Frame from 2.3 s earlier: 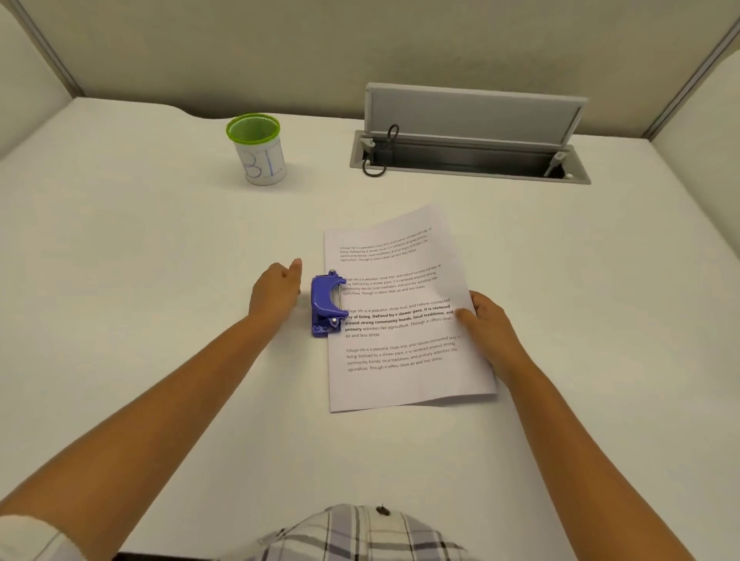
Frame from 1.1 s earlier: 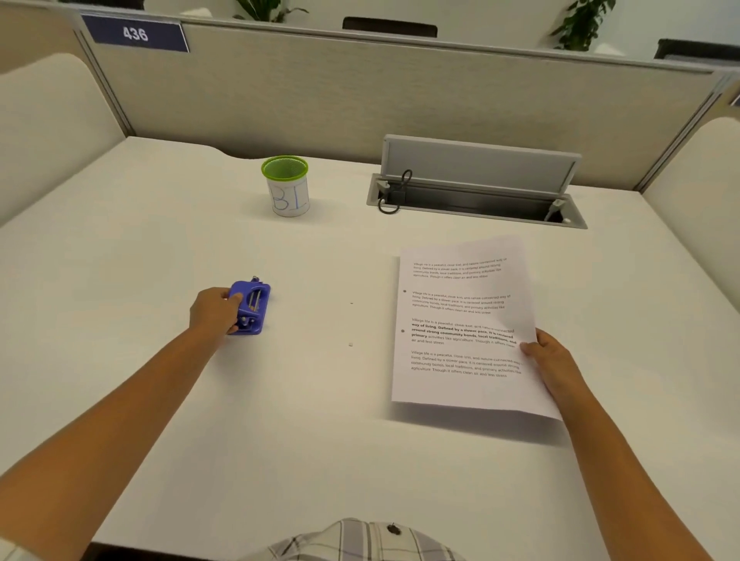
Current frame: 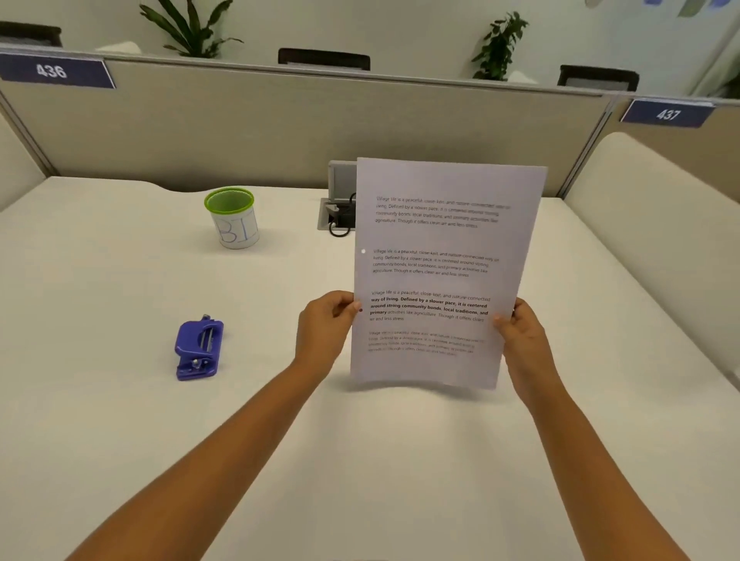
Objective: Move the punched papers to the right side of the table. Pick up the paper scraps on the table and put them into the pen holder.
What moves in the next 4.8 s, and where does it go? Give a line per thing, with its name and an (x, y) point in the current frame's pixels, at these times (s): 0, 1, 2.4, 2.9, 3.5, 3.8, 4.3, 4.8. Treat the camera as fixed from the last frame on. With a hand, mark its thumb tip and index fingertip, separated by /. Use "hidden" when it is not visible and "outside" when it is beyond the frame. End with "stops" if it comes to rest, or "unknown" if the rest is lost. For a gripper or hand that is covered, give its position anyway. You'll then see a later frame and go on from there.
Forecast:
printed paper sheets: (439, 275) (436, 263) (551, 302) (567, 295) stops
left hand: (356, 301)/(361, 299) (407, 302)/(412, 295) (456, 290)/(445, 272) (334, 293)/(306, 261) (270, 350)/(263, 322) stops
right hand: (492, 313)/(488, 297) (533, 323)/(524, 299) (597, 314)/(608, 295) (455, 288)/(472, 259) (361, 336)/(368, 308) (342, 359)/(340, 341) (309, 377)/(312, 369) (315, 368)/(315, 368)

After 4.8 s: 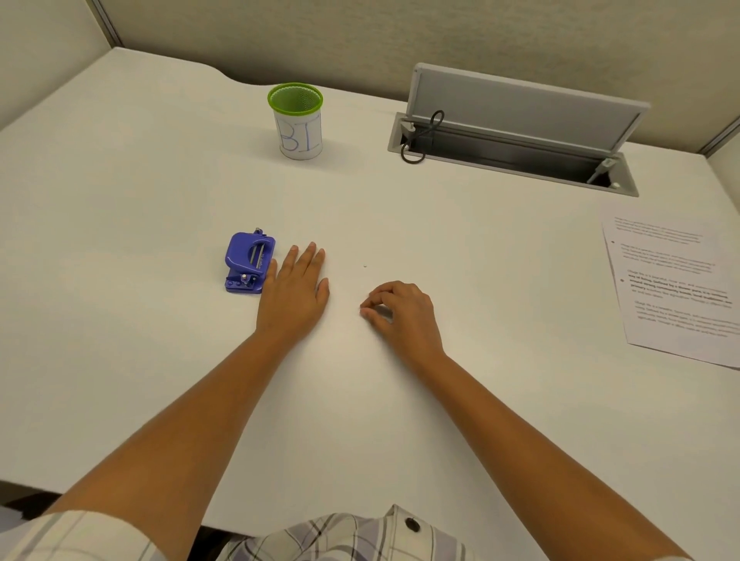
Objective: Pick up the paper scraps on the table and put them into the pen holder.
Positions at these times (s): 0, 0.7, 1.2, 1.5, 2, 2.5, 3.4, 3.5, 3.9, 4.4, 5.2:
tiny paper scrap: (362, 309) (369, 309) (369, 309) (376, 299) (377, 294) (359, 199) hidden hidden hidden hidden hidden
left hand: (320, 277)/(317, 246) (319, 277)/(316, 246) (320, 277)/(317, 245) (321, 276)/(318, 245) (326, 261)/(322, 229) (329, 251)/(325, 222) stops
right hand: (364, 308)/(363, 308) (375, 309)/(370, 306) (372, 304)/(371, 305) (381, 298)/(378, 308) (379, 289)/(379, 300) (355, 199)/(354, 204) (300, 77)/(298, 81) (304, 113)/(303, 113) (370, 279)/(367, 279) (366, 307)/(367, 308) (365, 303)/(365, 309)

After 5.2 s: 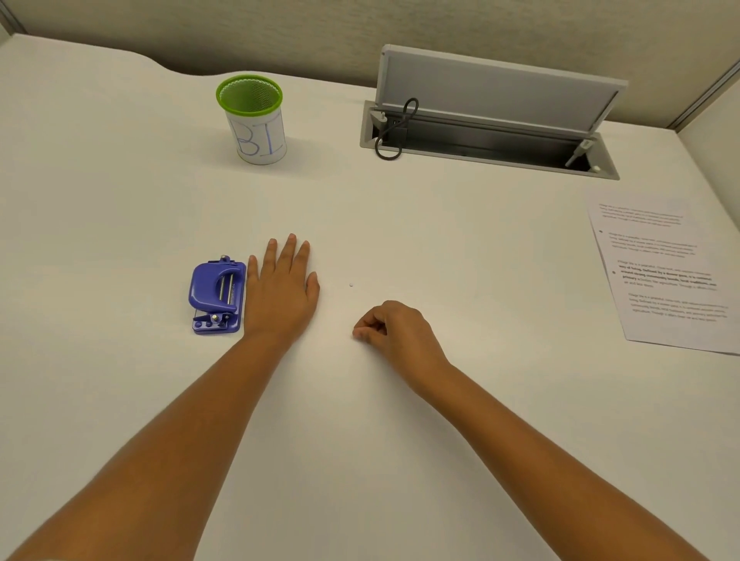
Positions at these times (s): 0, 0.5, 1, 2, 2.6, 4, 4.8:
tiny paper scrap: (355, 338) (353, 348) (353, 348) (342, 391) (343, 384) (358, 273) hidden
right hand: (358, 329)/(357, 335) (356, 322)/(354, 330) (354, 341)/(353, 336) (347, 388)/(345, 385) (344, 384)/(346, 376) (356, 274)/(360, 279) (266, 71)/(272, 81)

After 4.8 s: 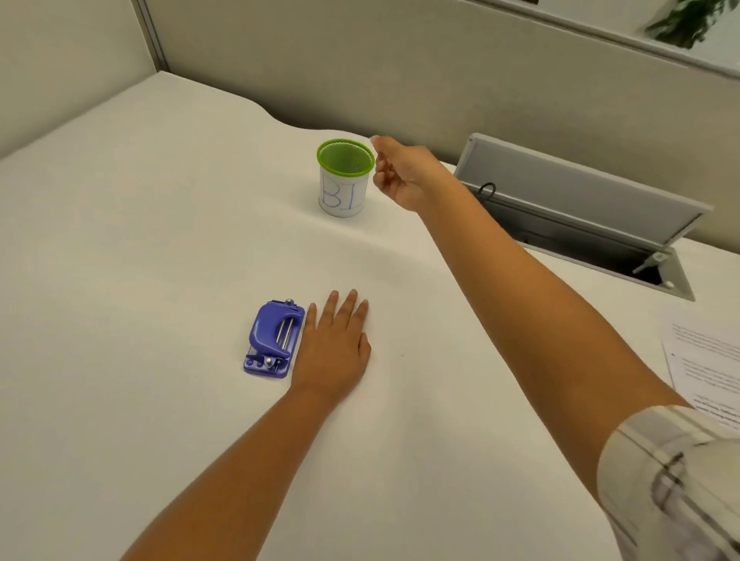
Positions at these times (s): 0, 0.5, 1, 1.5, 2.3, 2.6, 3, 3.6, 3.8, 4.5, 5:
right hand: (371, 145)/(376, 154) (355, 136)/(369, 147) (412, 287)/(413, 299) (408, 357)/(407, 353) (407, 349)/(402, 356) (405, 349)/(402, 355) (400, 349)/(403, 348) stops

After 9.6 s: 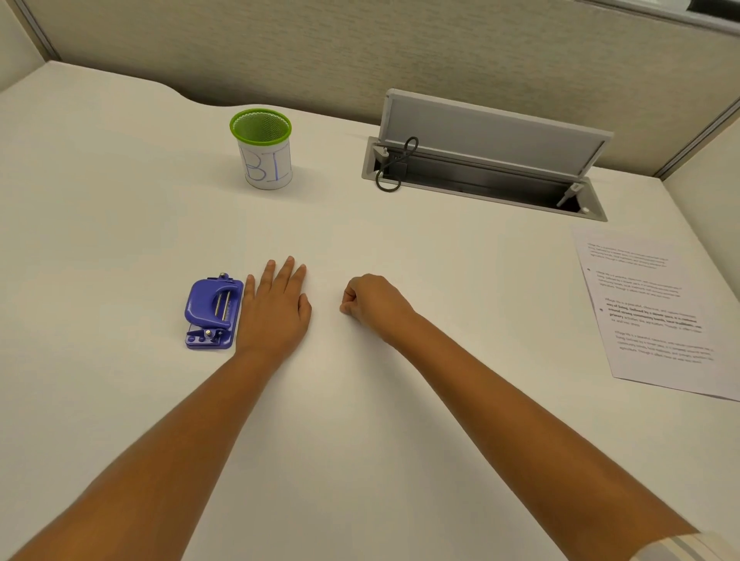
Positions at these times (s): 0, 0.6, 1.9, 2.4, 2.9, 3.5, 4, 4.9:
tiny paper scrap: hidden (340, 314) (352, 288) (329, 208) hidden hidden hidden hidden
right hand: (350, 306)/(354, 307) (346, 309)/(345, 314) (352, 290)/(356, 298) (328, 209)/(332, 217) (262, 109)/(273, 115) (275, 155)/(274, 160) (341, 312)/(347, 308) (301, 177)/(308, 185)

